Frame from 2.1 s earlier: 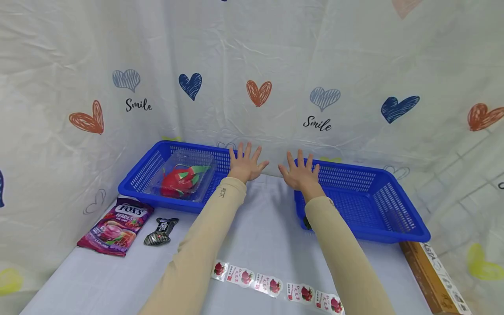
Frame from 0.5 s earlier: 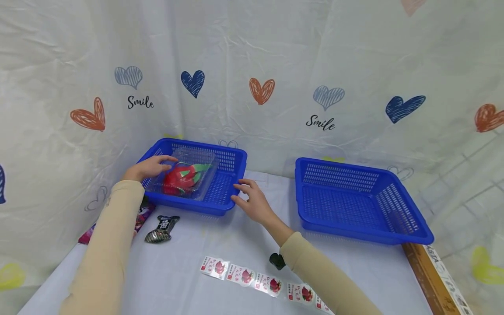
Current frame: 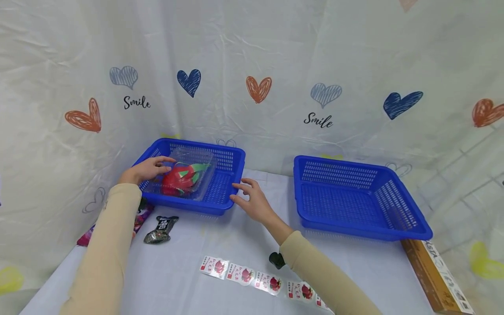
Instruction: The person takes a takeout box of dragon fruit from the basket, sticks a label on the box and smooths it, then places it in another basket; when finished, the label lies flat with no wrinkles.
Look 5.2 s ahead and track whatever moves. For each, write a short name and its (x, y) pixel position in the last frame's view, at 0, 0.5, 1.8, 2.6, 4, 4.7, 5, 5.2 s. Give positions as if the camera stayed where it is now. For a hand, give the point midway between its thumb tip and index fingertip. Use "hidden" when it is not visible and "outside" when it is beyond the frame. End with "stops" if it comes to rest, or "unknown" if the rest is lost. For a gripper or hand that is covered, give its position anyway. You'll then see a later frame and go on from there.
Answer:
clear plastic box with dragon fruit: (185, 175) (199, 177) (205, 168) (205, 164) (225, 162) (252, 178) (260, 186) (263, 193)
left hand: (179, 166) (190, 169) (195, 158) (193, 151) (211, 148) (237, 165) (245, 176) (248, 181)
right hand: (239, 190) (238, 190) (238, 190) (239, 190) (257, 165) (288, 182) (299, 192) (303, 197)

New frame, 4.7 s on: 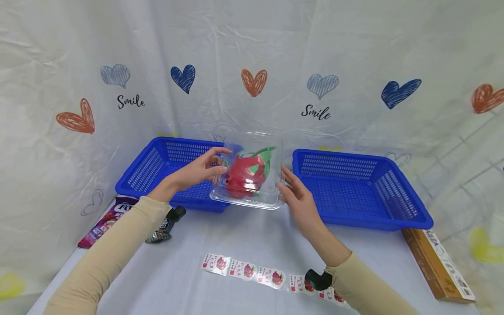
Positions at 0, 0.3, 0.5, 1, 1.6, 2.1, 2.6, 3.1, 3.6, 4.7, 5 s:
clear plastic box with dragon fruit: (250, 172) (258, 181) (261, 187) (266, 198) (262, 208) (266, 215) (267, 217) (267, 213) stops
left hand: (235, 161) (244, 172) (247, 177) (252, 190) (250, 206) (254, 213) (256, 216) (256, 210) (256, 207) (256, 208) (250, 212)
right hand: (287, 176) (298, 186) (302, 191) (307, 202) (302, 216) (305, 222) (303, 225) (302, 221) stops

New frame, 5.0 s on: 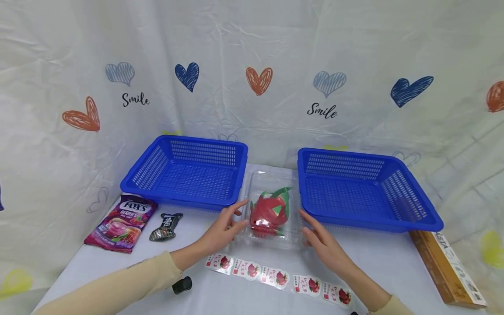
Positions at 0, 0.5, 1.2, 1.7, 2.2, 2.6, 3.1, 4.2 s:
strip of dragon fruit stickers: (262, 274) (262, 274) (262, 274) (262, 274) (257, 268) (258, 268) (257, 268) (253, 266)
left hand: (254, 212) (271, 252) (325, 271) (336, 283) (333, 287) stops
right hand: (309, 221) (319, 228) (343, 249) (357, 267) (352, 283) (349, 288) stops

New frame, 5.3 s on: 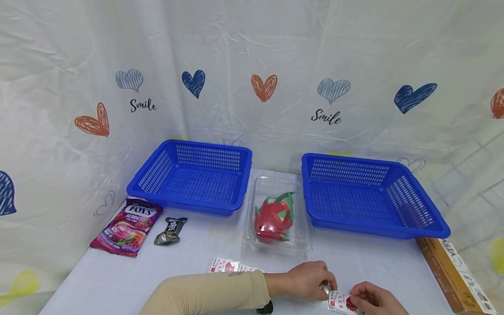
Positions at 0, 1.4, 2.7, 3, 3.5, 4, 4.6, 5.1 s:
dragon fruit sticker label: (343, 303) (344, 301) (343, 262) (343, 256) (338, 245) (327, 232) (315, 222) (297, 209)
strip of dragon fruit stickers: (257, 270) (247, 266) (268, 278) stops
left hand: (337, 297) (349, 289) (347, 265) (347, 260) (342, 245) (332, 234) (318, 224) (300, 210)
right hand: (356, 298) (356, 291) (357, 258) (355, 253) (352, 241) (342, 230) (327, 222) (307, 209)

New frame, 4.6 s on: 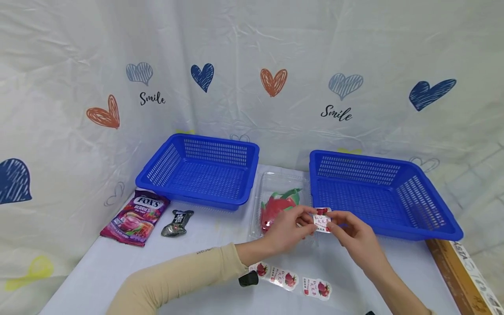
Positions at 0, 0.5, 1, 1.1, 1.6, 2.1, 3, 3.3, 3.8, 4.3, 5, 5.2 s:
dragon fruit sticker label: (322, 220) (303, 206) (292, 202) (290, 202) (288, 203) stops
left hand: (325, 222) (306, 207) (295, 204) (294, 204) (293, 203) stops
right hand: (334, 220) (314, 207) (302, 203) (302, 203) (299, 203) (298, 204) (298, 204) (296, 201) (295, 199) (298, 204) (299, 209) (299, 210)

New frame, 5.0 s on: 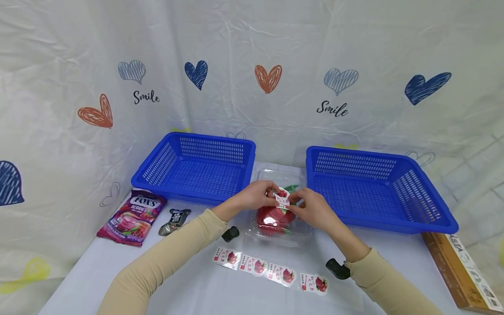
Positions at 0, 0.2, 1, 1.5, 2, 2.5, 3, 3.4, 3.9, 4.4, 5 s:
clear plastic box with dragon fruit: (276, 207) (276, 207) (276, 207) (276, 207) (276, 207) (276, 207) (271, 205) (271, 206) (274, 213) (279, 226) (294, 229)
dragon fruit sticker label: (282, 199) (282, 199) (282, 199) (281, 199) (283, 198) (282, 198) (274, 198) (273, 198) (278, 203) (280, 213) (293, 214)
left hand: (286, 200) (286, 200) (286, 200) (285, 201) (276, 191) (263, 180) (261, 176) (261, 179) (255, 169) (252, 166) (251, 164)
right hand: (295, 206) (296, 207) (302, 211) (309, 218) (310, 219) (307, 216) (300, 212) (299, 210) (307, 212) (313, 218) (329, 216)

